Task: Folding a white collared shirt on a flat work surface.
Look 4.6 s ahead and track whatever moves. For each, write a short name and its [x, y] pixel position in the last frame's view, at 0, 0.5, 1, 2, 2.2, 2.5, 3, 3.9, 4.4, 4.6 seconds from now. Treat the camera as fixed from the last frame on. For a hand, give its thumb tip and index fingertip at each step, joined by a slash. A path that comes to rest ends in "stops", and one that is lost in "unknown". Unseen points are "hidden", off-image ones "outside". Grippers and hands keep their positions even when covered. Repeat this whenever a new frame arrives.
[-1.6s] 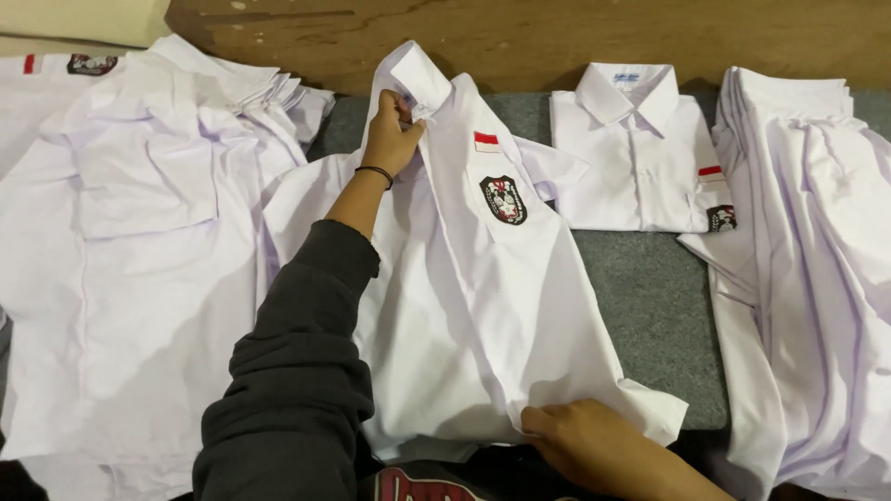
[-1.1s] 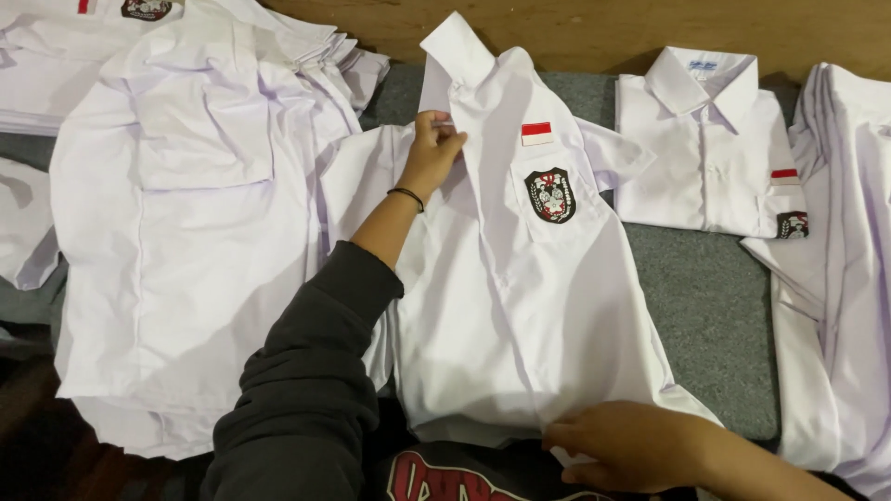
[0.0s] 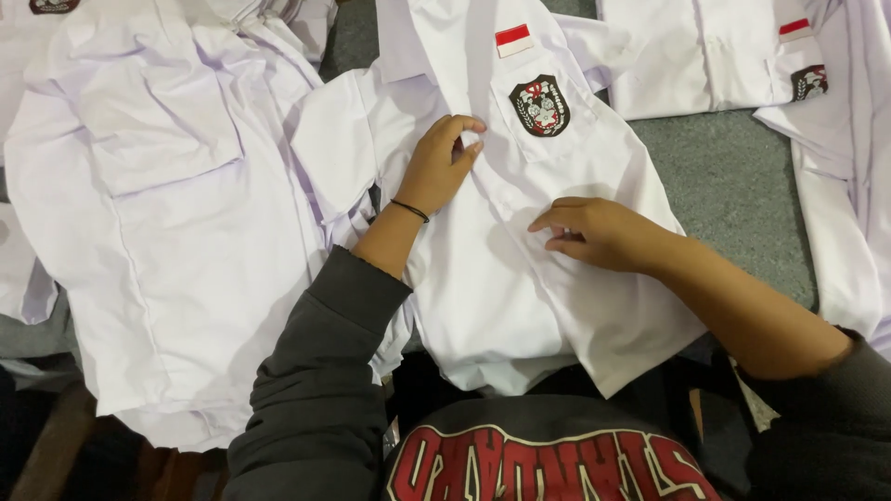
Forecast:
white short-sleeved shirt with badge: [508, 202] [507, 202] [513, 197] [511, 201] [513, 203] [510, 203] [507, 205] [480, 181] stops
left hand: [480, 143]/[483, 128] [478, 147]/[482, 130] [503, 161]/[509, 150] [530, 229]/[537, 226] [535, 231]/[539, 227] [524, 227]/[542, 229] [530, 222]/[544, 201] [535, 246]/[536, 191] stops
right hand: [549, 244]/[542, 232] [590, 201]/[587, 196] [690, 148]/[699, 145] [551, 433]/[524, 432] [537, 322]/[509, 286] [556, 432]/[535, 422] [579, 377]/[564, 373] [397, 85]/[411, 24] [416, 107]/[418, 49] [417, 152]/[385, 118]

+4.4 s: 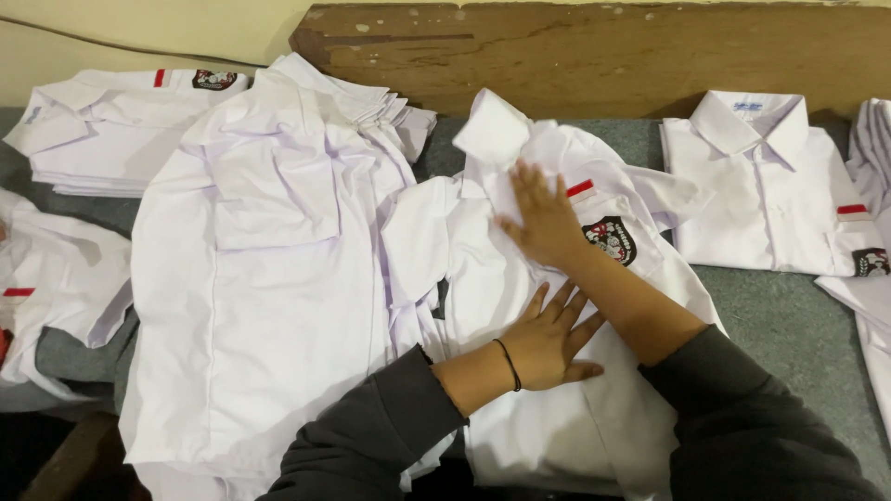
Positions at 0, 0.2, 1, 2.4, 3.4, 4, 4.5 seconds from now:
white short-sleeved shirt with badge: [550, 299] [552, 301] [572, 312] [593, 376] [600, 399] [595, 375] [590, 363]
left hand: [599, 369]/[603, 310] [601, 368]/[605, 310] [606, 368]/[611, 313] [501, 436]/[485, 433] [484, 318]/[488, 296] [459, 222]/[477, 212] [424, 200]/[441, 199]
right hand: [499, 217]/[511, 172] [503, 262]/[477, 226] [672, 355]/[698, 310] [745, 406]/[747, 423] [556, 380]/[567, 360] [693, 314]/[689, 319] [701, 311]/[729, 323]

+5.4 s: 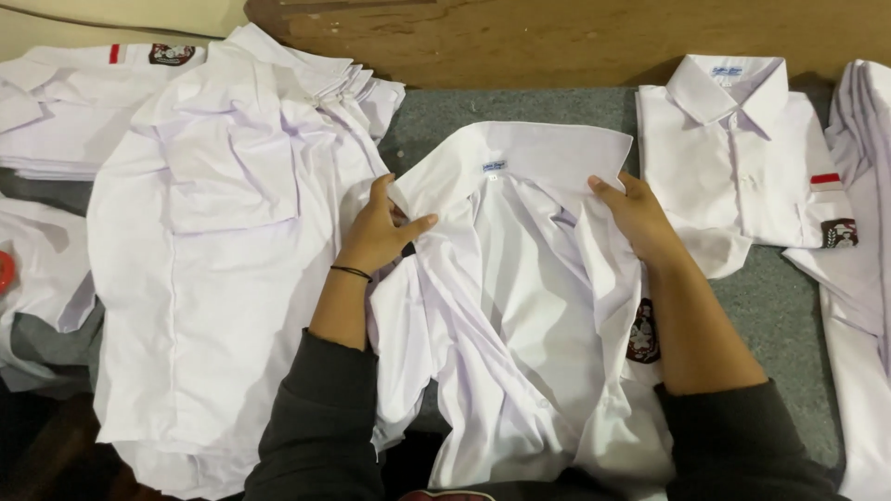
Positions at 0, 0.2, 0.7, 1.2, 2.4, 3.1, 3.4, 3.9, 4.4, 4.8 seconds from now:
white short-sleeved shirt with badge: [529, 320] [537, 312] [556, 314] [562, 315] [537, 317] [554, 325] stops
left hand: [432, 221]/[388, 179] [449, 205]/[425, 151] [601, 236]/[605, 214] [605, 216]/[600, 212] [437, 233]/[411, 196] [551, 228]/[536, 167] [536, 219]/[524, 161] [534, 245]/[520, 224] [532, 251]/[526, 243] [516, 226]/[507, 228]
right hand: [592, 179]/[598, 176] [591, 179]/[588, 184] [596, 181]/[588, 184] [593, 185]/[585, 185] [602, 173]/[604, 195] [572, 199]/[579, 221] [548, 217]/[557, 231] [532, 249]/[547, 246] [543, 215]/[558, 234] [533, 238]/[547, 246]

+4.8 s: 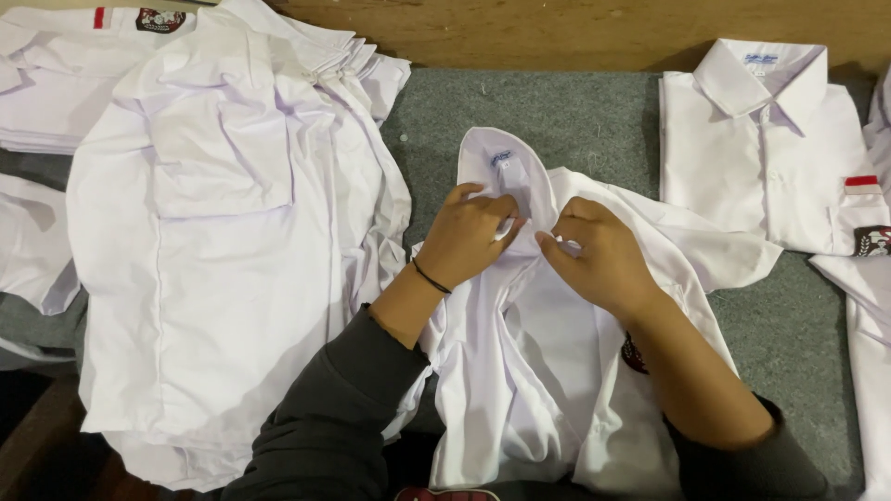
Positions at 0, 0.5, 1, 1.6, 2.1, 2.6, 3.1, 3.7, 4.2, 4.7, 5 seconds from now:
left hand: [522, 219]/[513, 221] [524, 234]/[522, 227] [538, 227]/[527, 229] [533, 232]/[526, 230] [525, 224]/[525, 225] [521, 219]/[524, 224] [525, 216]/[525, 222] [536, 234]/[526, 218] [532, 214]/[558, 200] [517, 225]/[519, 222] [516, 220]/[517, 223]
right hand: [541, 234]/[556, 244] [552, 239]/[542, 229] [550, 218]/[558, 222] [546, 242]/[544, 245] [540, 222]/[539, 233] [537, 219]/[543, 223] [527, 228]/[536, 218] [542, 224]/[545, 213] [532, 230]/[535, 230] [529, 224]/[535, 227] [535, 221]/[538, 223]

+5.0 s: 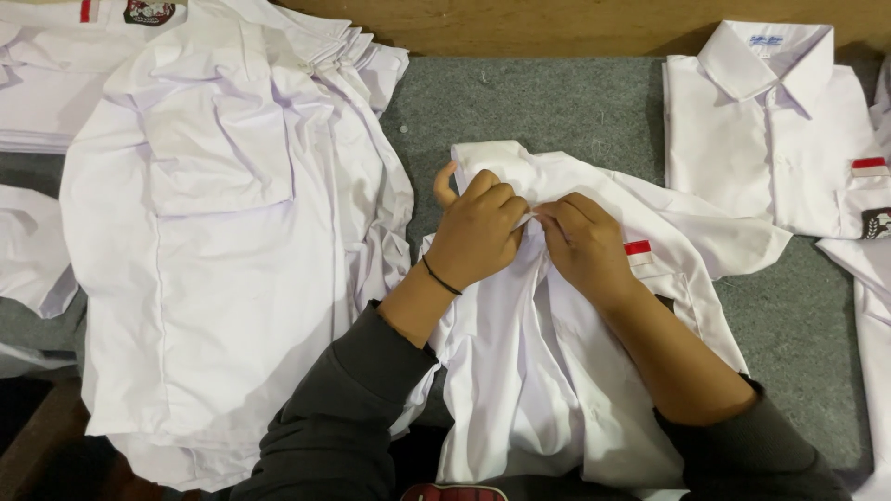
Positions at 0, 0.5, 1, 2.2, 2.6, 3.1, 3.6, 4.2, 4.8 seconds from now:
white short-sleeved shirt with badge: [560, 323] [560, 322] [558, 325] [566, 320] [567, 317] [570, 323] [572, 335] stops
left hand: [519, 211]/[520, 213] [516, 211]/[518, 219] [509, 210]/[516, 217] [512, 194]/[532, 211] [496, 178]/[502, 195] [504, 185]/[511, 149] [539, 278]/[509, 236] [543, 270]/[551, 250] [534, 221]/[544, 200]
right hand: [539, 211]/[541, 213] [542, 211]/[537, 214] [538, 211]/[536, 219] [542, 215]/[551, 189] [545, 250]/[549, 222] [536, 285]/[552, 246] [553, 269]/[552, 249] [568, 254]/[566, 244] [559, 256]/[553, 217]

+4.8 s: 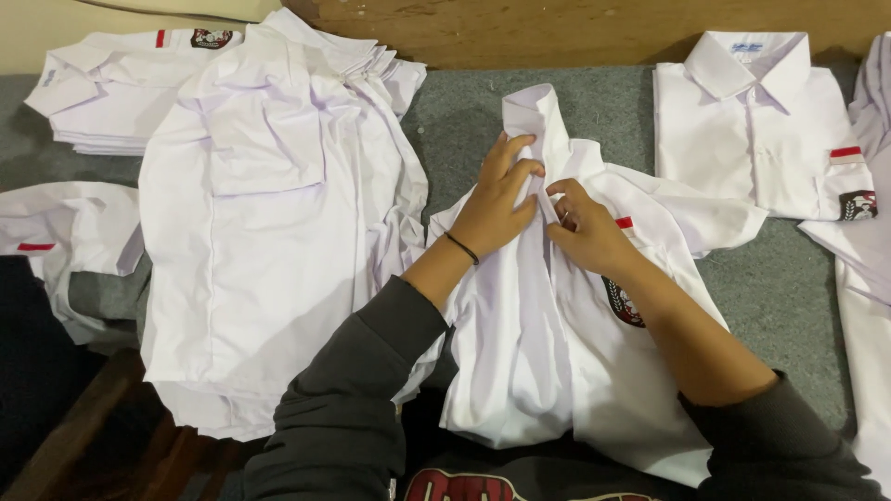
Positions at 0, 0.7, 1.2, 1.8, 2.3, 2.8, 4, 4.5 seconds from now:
white short-sleeved shirt with badge: [564, 295] [562, 282] [561, 280] [560, 282] [562, 283] [565, 284] [566, 277] [565, 277]
left hand: [532, 198]/[539, 177] [536, 221]/[530, 214] [521, 218]/[539, 206] [537, 228]/[536, 213] [535, 226]/[535, 215] [533, 219]/[532, 205] [532, 209]/[545, 194] [541, 219]/[534, 215]
right hand: [554, 229]/[549, 195] [558, 222]/[553, 222] [557, 244]/[563, 242] [557, 232]/[561, 227] [554, 225]/[556, 224] [551, 221]/[554, 218] stops

